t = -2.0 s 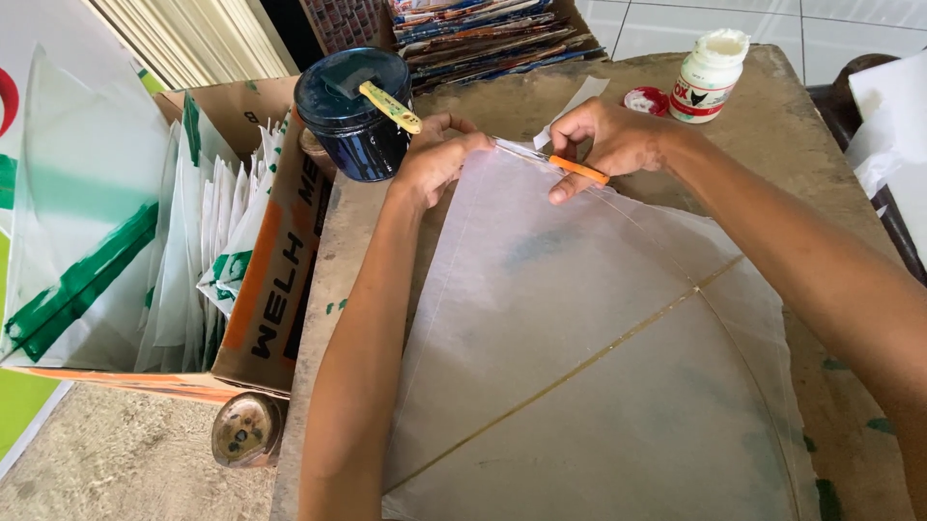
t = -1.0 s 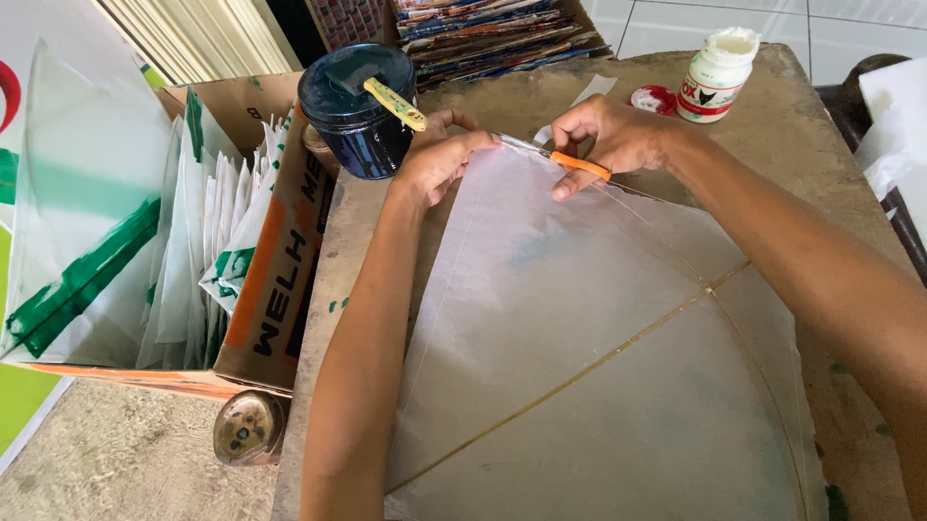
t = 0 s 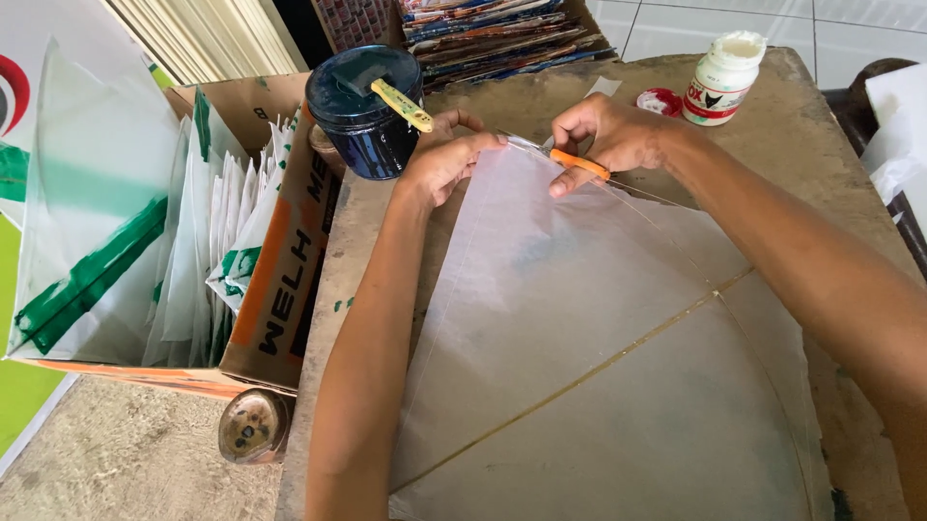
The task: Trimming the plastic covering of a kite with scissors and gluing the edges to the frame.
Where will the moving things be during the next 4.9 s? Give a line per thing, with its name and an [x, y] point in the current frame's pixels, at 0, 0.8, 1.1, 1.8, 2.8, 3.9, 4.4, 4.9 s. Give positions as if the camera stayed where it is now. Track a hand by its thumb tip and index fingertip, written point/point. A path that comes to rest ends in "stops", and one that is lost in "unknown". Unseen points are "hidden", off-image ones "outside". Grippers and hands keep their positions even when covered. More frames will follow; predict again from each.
orange-handled scissors: [555, 153] [562, 121] [589, 111] [647, 79] outside outside [768, 186] [760, 185]
strip of white plastic offcut: [597, 94] [573, 139] [566, 153] [613, 111] outside outside outside outside
left hand: [507, 142]/[482, 130] [510, 135]/[514, 141] [507, 145]/[520, 147] [569, 124]/[555, 110] [906, 173]/[923, 169] [824, 189]/[834, 202] [693, 306]/[686, 240] [677, 345]/[704, 284]
right hand: [552, 193]/[578, 164] [553, 163]/[556, 126] [576, 150]/[589, 115] [621, 122]/[644, 82] outside [859, 217]/outside [724, 233]/[776, 189] [732, 229]/[759, 177]

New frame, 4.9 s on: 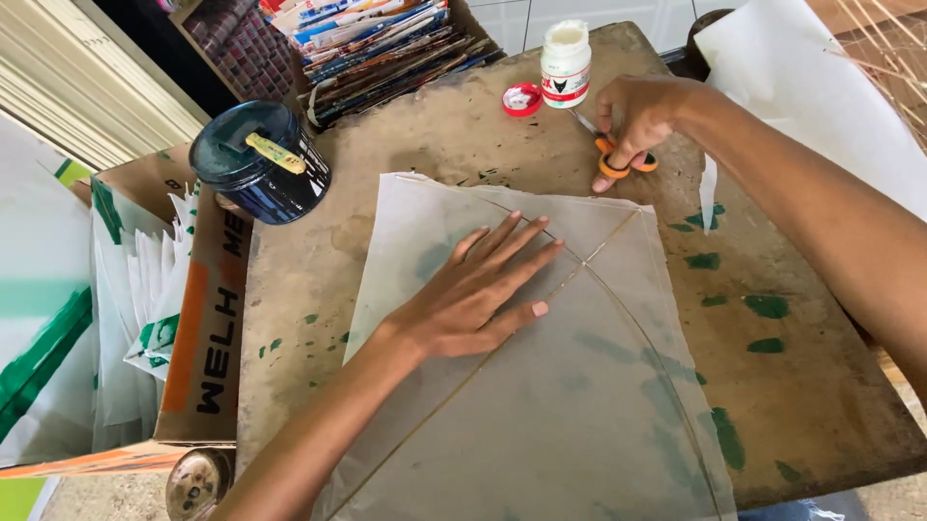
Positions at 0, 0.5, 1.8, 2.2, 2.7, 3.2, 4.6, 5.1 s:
translucent plastic kite with bamboo frame: [514, 340] [514, 337] [510, 348] [509, 348] [510, 346] [507, 345] [478, 346] [480, 346]
left hand: [543, 307]/[559, 247] [516, 270]/[524, 217] [502, 294]/[501, 231] [510, 314]/[497, 229] [518, 301]/[496, 229] [504, 239]/[511, 253] [514, 256]/[519, 257] [515, 264]/[509, 261]
right hand: [592, 192]/[609, 140] [528, 179]/[520, 177] [527, 224]/[513, 202] [527, 235]/[516, 208] [585, 205]/[554, 184] [634, 190]/[577, 184] [575, 205]/[553, 170] [577, 204]/[552, 169]

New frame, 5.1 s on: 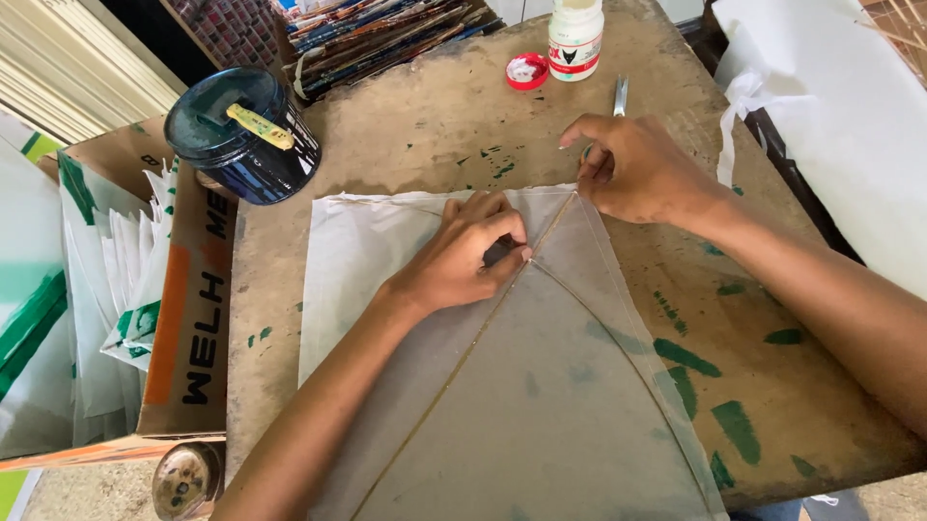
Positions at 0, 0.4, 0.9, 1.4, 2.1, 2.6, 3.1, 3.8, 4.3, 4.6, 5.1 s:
translucent plastic kite with bamboo frame: [481, 337] [482, 338] [477, 339] [473, 341] [472, 356] [472, 354] [470, 352] [469, 351] [473, 350] [476, 350] [480, 346]
left hand: [523, 253]/[516, 250] [520, 258]/[511, 256] [513, 252]/[505, 256] [484, 245]/[505, 241] [419, 258]/[412, 225] [419, 259]/[388, 217] [422, 256]/[377, 216] [422, 254]/[378, 216] [417, 253]/[379, 216] [398, 254]/[379, 218] [383, 255]/[378, 223]
right hand: [588, 189]/[562, 150] [585, 183]/[560, 150] [561, 188]/[539, 159] [521, 237]/[492, 188] [487, 243]/[452, 207] [456, 220]/[433, 195] [452, 220]/[431, 194] [453, 213]/[431, 192] [447, 218]/[431, 192] [404, 211]/[389, 189] [363, 202]/[342, 183]

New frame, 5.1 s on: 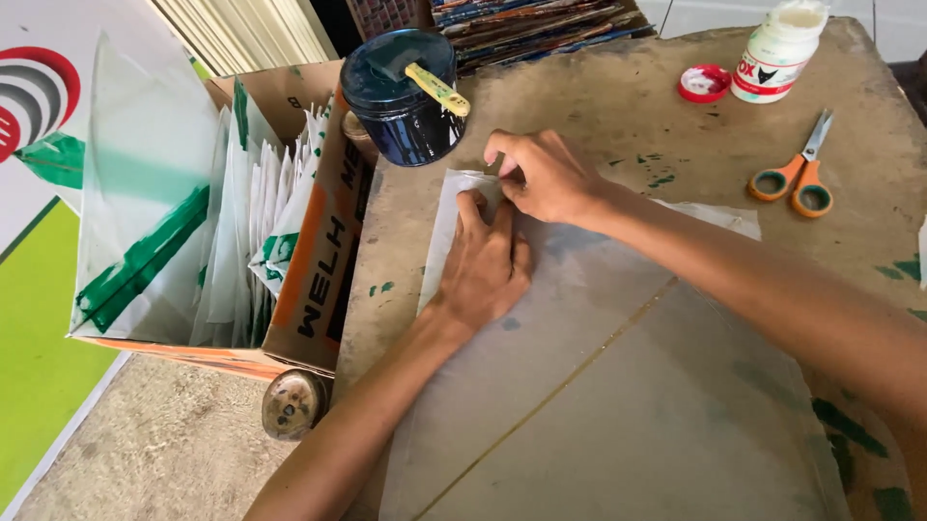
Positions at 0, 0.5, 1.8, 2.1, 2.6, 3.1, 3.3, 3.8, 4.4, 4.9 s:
left hand: [518, 240]/[517, 208] [522, 247]/[513, 217] [458, 179]/[460, 168] [455, 177]/[461, 177] [461, 177]/[454, 173] [456, 178]/[462, 173] [456, 180]/[470, 165] [464, 182]/[472, 180] [457, 179]/[469, 172] [452, 173]/[461, 165]

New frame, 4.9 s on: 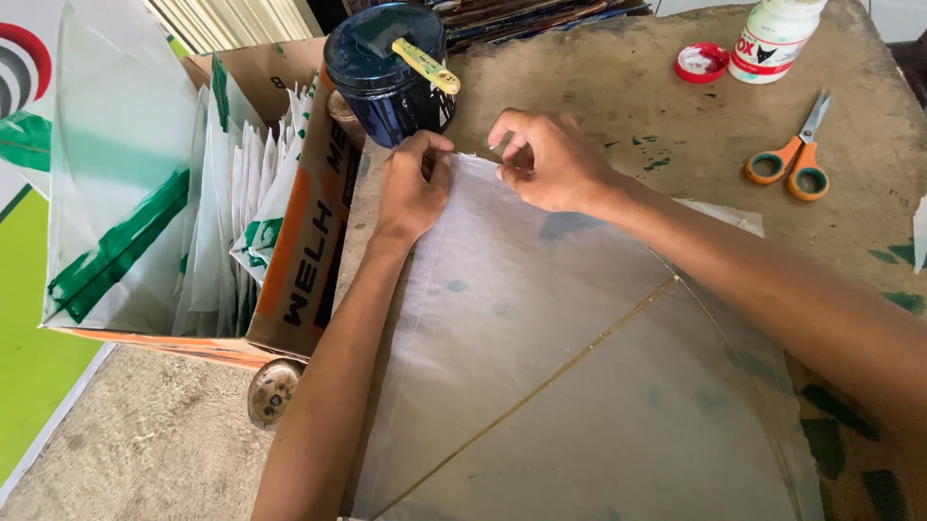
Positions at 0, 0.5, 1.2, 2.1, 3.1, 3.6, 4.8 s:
left hand: [442, 158]/[451, 149] [439, 157]/[444, 143] [438, 156]/[442, 146] [436, 161]/[454, 164] [435, 162]/[457, 165] [436, 160]/[459, 163] [431, 164]/[471, 167]
right hand: [505, 172]/[492, 146] [505, 166]/[491, 149] [501, 172]/[489, 161] [502, 176]/[490, 165] [500, 177]/[483, 164] [502, 178]/[467, 158] [508, 178]/[463, 154]

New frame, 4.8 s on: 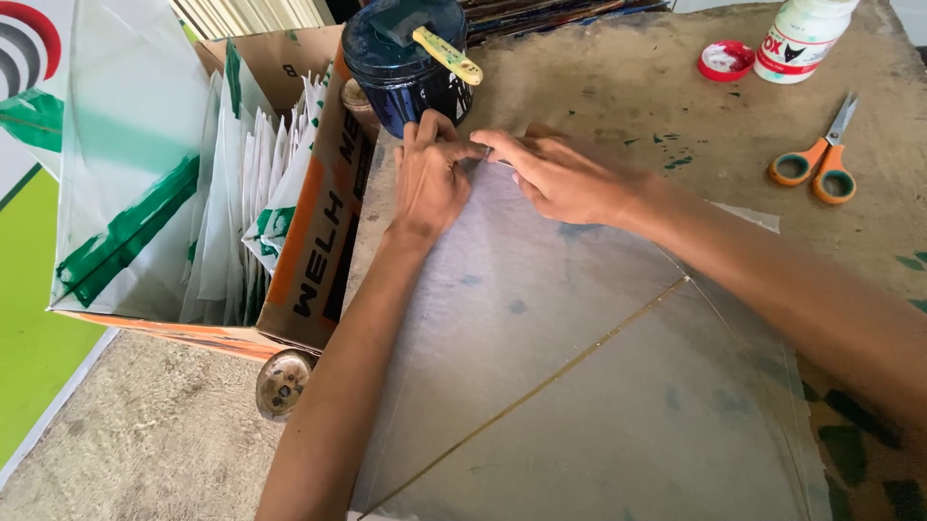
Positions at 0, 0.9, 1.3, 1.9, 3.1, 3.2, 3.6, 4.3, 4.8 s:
left hand: [449, 155]/[488, 160] [465, 163]/[479, 161] [462, 160]/[479, 160] [461, 162]/[480, 160] [477, 172]/[483, 156] [474, 167]/[483, 160] [472, 169]/[489, 171] [475, 174]/[492, 162] [477, 175]/[490, 168]
right hand: [527, 171]/[483, 145] [512, 175]/[504, 149] [525, 160]/[534, 146] [532, 150]/[552, 156] [539, 147]/[557, 158] [540, 143]/[562, 155] [546, 138]/[566, 155] [554, 139]/[583, 152] [565, 151]/[597, 155]

